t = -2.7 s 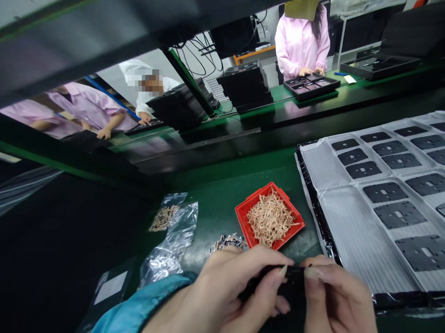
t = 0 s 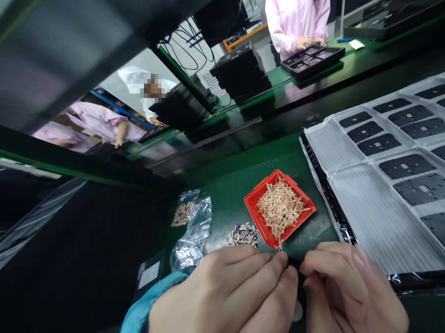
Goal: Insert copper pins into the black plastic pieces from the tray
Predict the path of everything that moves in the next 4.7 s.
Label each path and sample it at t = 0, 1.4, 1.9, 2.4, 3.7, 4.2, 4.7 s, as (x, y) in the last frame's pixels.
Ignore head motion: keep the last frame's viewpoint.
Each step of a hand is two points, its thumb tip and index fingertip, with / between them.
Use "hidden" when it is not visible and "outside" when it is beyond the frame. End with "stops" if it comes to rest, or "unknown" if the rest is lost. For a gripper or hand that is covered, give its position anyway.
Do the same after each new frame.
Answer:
black plastic piece: (295, 276) hidden (295, 276) (293, 286) outside outside (295, 321)

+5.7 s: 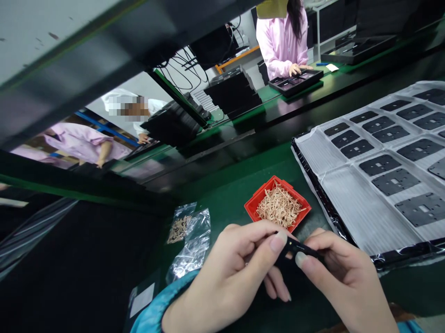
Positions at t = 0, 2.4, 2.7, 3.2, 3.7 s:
black plastic piece: (292, 250) (294, 276) (291, 261) (292, 264) (295, 265)
left hand: (288, 235)/(298, 256) (286, 264)/(299, 261) (284, 250)/(298, 250) (282, 248)/(291, 254) (298, 256)/(301, 268)
right hand: (298, 256)/(299, 258) (318, 264)/(317, 280) (308, 262)/(312, 274) (312, 252)/(318, 239) (312, 247)/(318, 246)

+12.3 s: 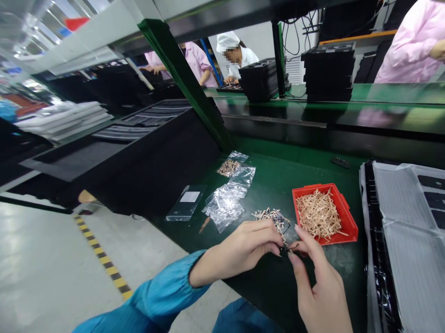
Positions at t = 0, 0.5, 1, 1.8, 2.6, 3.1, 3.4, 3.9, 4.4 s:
small bunch of copper pins: (284, 249) (282, 245) (283, 251) (285, 250) (290, 259) (297, 269) (300, 271) (302, 274) (300, 262)
left hand: (279, 243)/(284, 250) (273, 236)/(277, 247) (278, 241)/(277, 253) (282, 247)/(277, 254) (297, 259)/(284, 257) (301, 268)/(286, 266) (303, 272)/(287, 269) (306, 275)/(289, 271) (305, 267)/(301, 266)
right hand: (297, 254)/(294, 230) (295, 255)/(290, 233) (293, 260)/(284, 241) (292, 264)/(286, 242) (295, 264)/(295, 232) (303, 272)/(299, 241) (305, 274)/(302, 241) (308, 275)/(305, 241) (305, 270)/(317, 232)

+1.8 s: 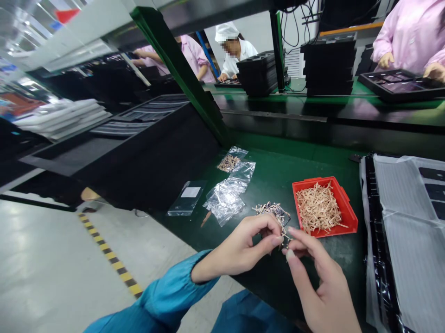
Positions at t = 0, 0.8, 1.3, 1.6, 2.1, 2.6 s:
small bunch of copper pins: (285, 241) (291, 250) (297, 258) (300, 260) (302, 263) (300, 252)
left hand: (283, 238)/(277, 245) (297, 249)/(284, 248) (301, 257)/(287, 256) (303, 260)/(288, 259) (306, 263)/(290, 261) (305, 256)/(301, 255)
right hand: (293, 255)/(286, 234) (295, 254)/(295, 223) (303, 261)/(299, 232) (305, 262)/(302, 231) (308, 264)/(305, 232) (305, 260)/(317, 223)

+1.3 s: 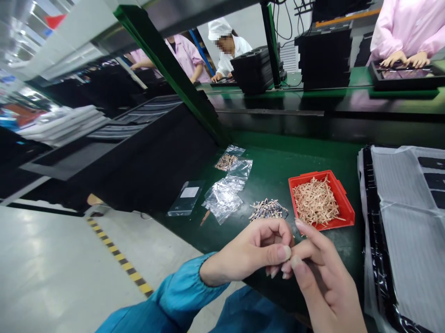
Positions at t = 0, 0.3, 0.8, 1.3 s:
left hand: (294, 250)/(282, 250) (296, 253)/(283, 253) (298, 256)/(284, 255) (298, 250)/(295, 249)
right hand: (296, 254)/(292, 225) (297, 255)/(296, 225) (300, 256)/(298, 225) (300, 253)/(311, 216)

